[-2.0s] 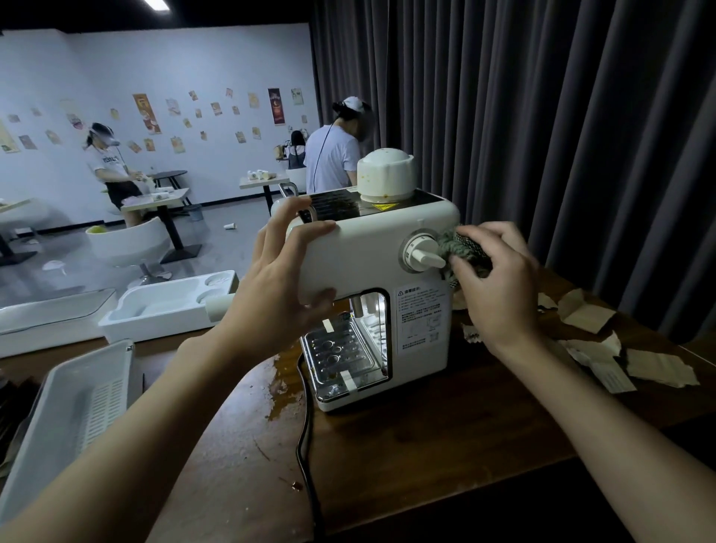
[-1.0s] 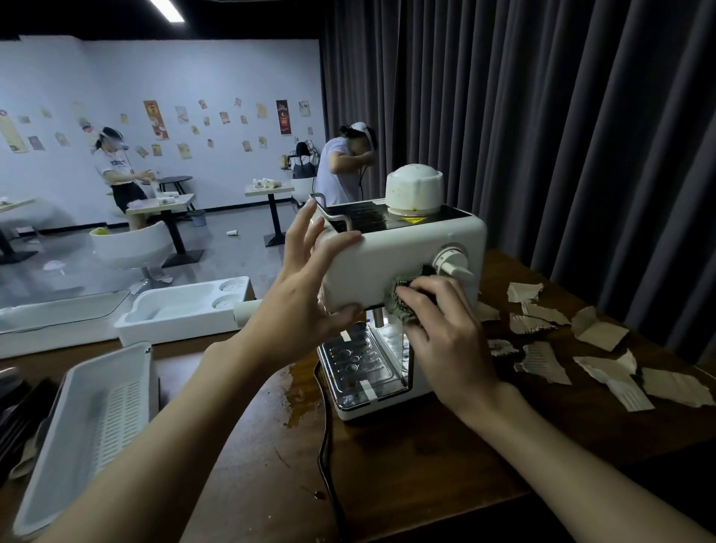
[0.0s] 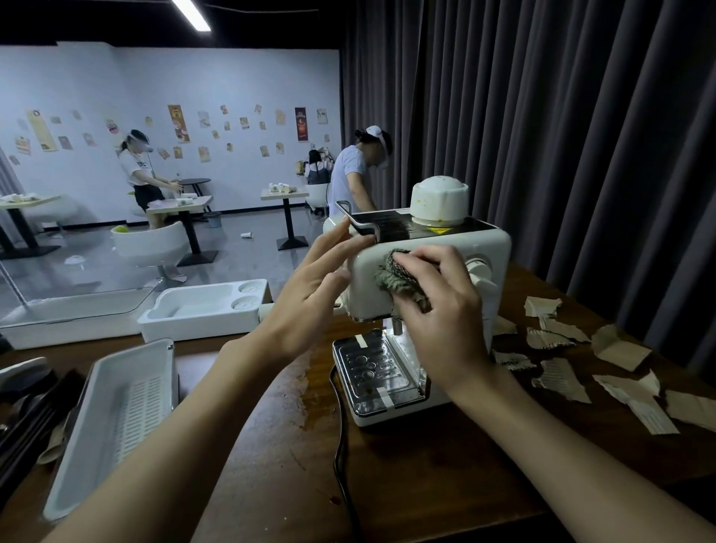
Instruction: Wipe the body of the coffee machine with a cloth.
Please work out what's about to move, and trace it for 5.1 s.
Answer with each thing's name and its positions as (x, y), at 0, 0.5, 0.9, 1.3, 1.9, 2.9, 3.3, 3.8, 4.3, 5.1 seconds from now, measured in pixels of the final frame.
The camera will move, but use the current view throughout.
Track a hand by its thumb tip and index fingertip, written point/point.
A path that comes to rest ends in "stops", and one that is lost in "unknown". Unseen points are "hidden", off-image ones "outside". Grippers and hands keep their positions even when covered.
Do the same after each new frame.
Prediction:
white coffee machine: (423, 309) (423, 311) (427, 308) (435, 309) (418, 316) (416, 327) (404, 325) (394, 322) (391, 319) (388, 325)
green knitted cloth: (403, 278) (421, 290) (501, 266) (502, 268) (509, 259) (500, 283) (463, 268) (434, 266) (410, 276) (437, 283)
left hand: (349, 268)/(374, 236) (380, 258)/(370, 237) (380, 219)/(354, 229) (371, 217)/(362, 238) (356, 215)/(335, 192) (376, 254)/(374, 251) (364, 260)/(365, 239) (353, 257)/(356, 237) (340, 249)/(356, 235) (345, 252)/(359, 237)
right hand: (402, 290)/(402, 250) (420, 307)/(410, 257) (503, 263)/(501, 236) (501, 265)/(502, 238) (505, 257)/(502, 234) (494, 277)/(490, 247) (460, 281)/(470, 251) (413, 281)/(430, 261) (397, 286)/(419, 257) (423, 288)/(432, 274)

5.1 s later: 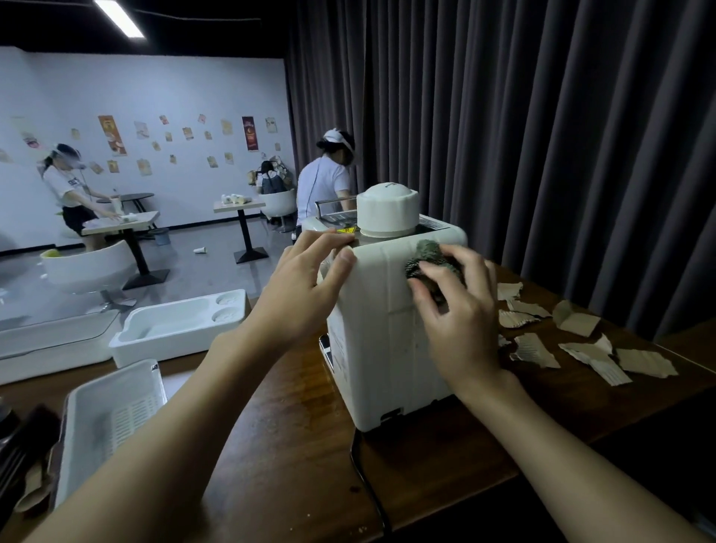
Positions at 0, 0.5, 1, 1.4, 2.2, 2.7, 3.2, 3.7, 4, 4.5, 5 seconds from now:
green knitted cloth: (433, 271) (399, 289) (420, 286) (452, 283) (451, 290) (392, 309) (402, 321) (456, 326) (392, 342) (450, 340) (446, 359)
left hand: (351, 248)/(357, 235) (352, 249)/(359, 236) (348, 252)/(358, 237) (366, 261)/(365, 238) (364, 261)/(364, 240) (364, 264)/(367, 240) (365, 264)/(364, 239) (375, 279)/(360, 239) (377, 281)/(363, 239) (379, 288)/(366, 245) (386, 306)/(361, 244)
right hand: (421, 277)/(428, 263) (391, 306)/(392, 278) (399, 297)/(412, 268) (436, 294)/(445, 268) (443, 287)/(457, 273) (391, 320)/(395, 302) (393, 328)/(401, 313) (448, 322)/(458, 309) (382, 351)/(389, 338) (437, 341)/(448, 329) (436, 359)/(445, 348)

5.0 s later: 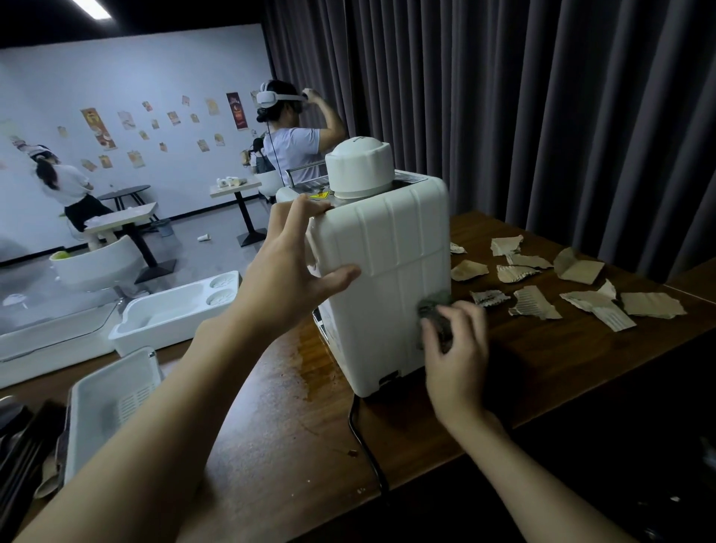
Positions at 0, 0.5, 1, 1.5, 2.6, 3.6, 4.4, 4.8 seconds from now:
green knitted cloth: (435, 320) (374, 363) (402, 357) (452, 329) (584, 388) (581, 349) (548, 376) (526, 367)
left hand: (361, 272)/(329, 209) (362, 270)/(329, 209) (360, 270)/(327, 208) (354, 275)/(329, 205) (563, 345)/(565, 352) (559, 335)/(561, 323) (527, 327)/(533, 327) (500, 366)/(495, 348)
right hand: (425, 321)/(434, 310) (362, 378)/(370, 366) (391, 367)/(399, 358) (441, 329)/(457, 311) (632, 367)/(569, 338) (599, 332)/(564, 288) (566, 309)/(563, 291) (529, 385)/(502, 331)

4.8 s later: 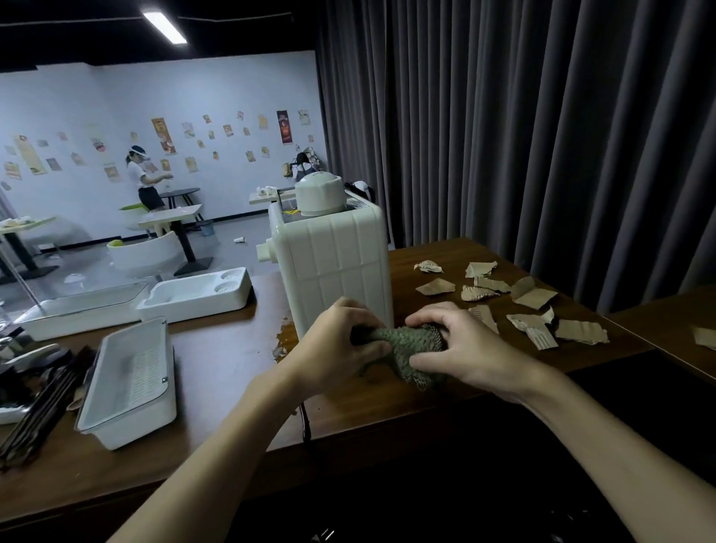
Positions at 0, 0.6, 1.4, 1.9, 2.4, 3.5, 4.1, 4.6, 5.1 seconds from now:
green knitted cloth: (409, 350) (365, 321) (377, 345) (379, 342) (370, 346) (375, 333) (331, 346) (375, 316) (356, 318)
left hand: (390, 347)/(388, 333) (349, 312)/(336, 316) (298, 296)/(288, 215) stops
right hand: (406, 362)/(402, 324) (354, 327)/(370, 300) (369, 338)/(385, 342) (383, 331)/(392, 325) (368, 346)/(381, 333) (366, 335)/(384, 313) (327, 366)/(324, 340) (356, 319)/(375, 301) (349, 340)/(352, 308)

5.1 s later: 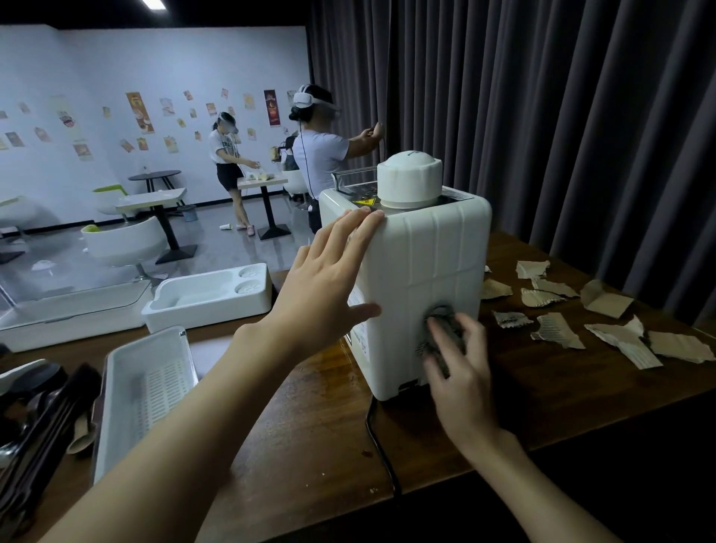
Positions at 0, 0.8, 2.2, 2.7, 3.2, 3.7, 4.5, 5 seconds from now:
green knitted cloth: (440, 335) (453, 305) (435, 289) (479, 246) (475, 230) (447, 228) (491, 259) (499, 215)
left hand: (379, 313)/(375, 210) (376, 313)/(376, 209) (376, 312)/(376, 212) (391, 295)/(379, 212) (387, 296)/(379, 214) (387, 296)/(378, 211) (399, 241)/(358, 205) (471, 220)/(398, 149)
right hand: (429, 361)/(435, 322) (449, 323)/(459, 277) (432, 290)/(447, 269) (479, 243)/(492, 223) (474, 231)/(485, 201) (448, 241)/(443, 210) (477, 245)/(490, 220) (496, 196)/(493, 176)

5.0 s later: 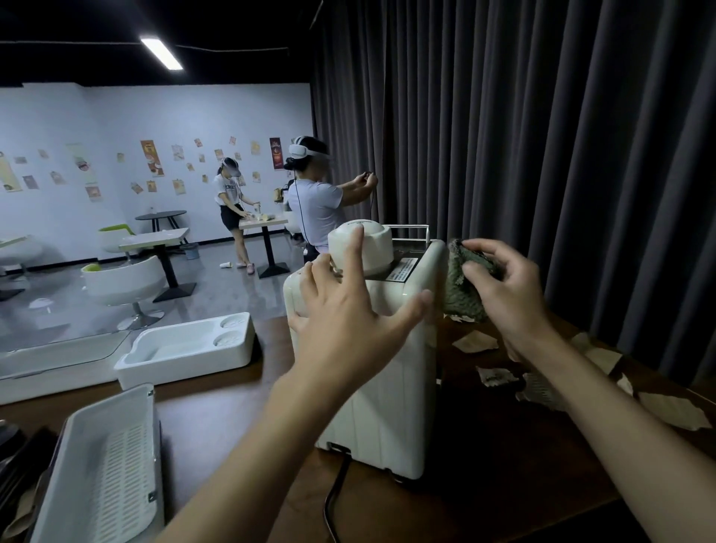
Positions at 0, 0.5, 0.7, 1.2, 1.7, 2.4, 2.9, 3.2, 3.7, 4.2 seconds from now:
white coffee machine: (367, 353) (377, 342) (383, 341) (381, 346) (384, 346) (387, 345) (387, 346) (386, 345) (381, 344) (378, 342)
green knitted cloth: (468, 280) (449, 247) (453, 250) (479, 270) (462, 293) (444, 316) (433, 310) (418, 323) (392, 286) (358, 288)
left hand: (431, 293)/(360, 219) (402, 300)/(361, 227) (362, 300)/(338, 226) (350, 304)/(368, 277) (357, 299)/(366, 276) (359, 297)/(364, 275) (359, 300)/(364, 276) (358, 301)/(365, 278) (352, 314)/(351, 274) (325, 303)/(334, 275)
right hand: (464, 261)/(459, 242) (442, 224)/(427, 217) (448, 229)/(435, 221) (472, 254)/(470, 233) (458, 301)/(465, 272) (443, 318)/(446, 292) (434, 313)/(433, 286) (415, 328)/(419, 302) (396, 298)/(393, 266) (369, 306)/(359, 274)

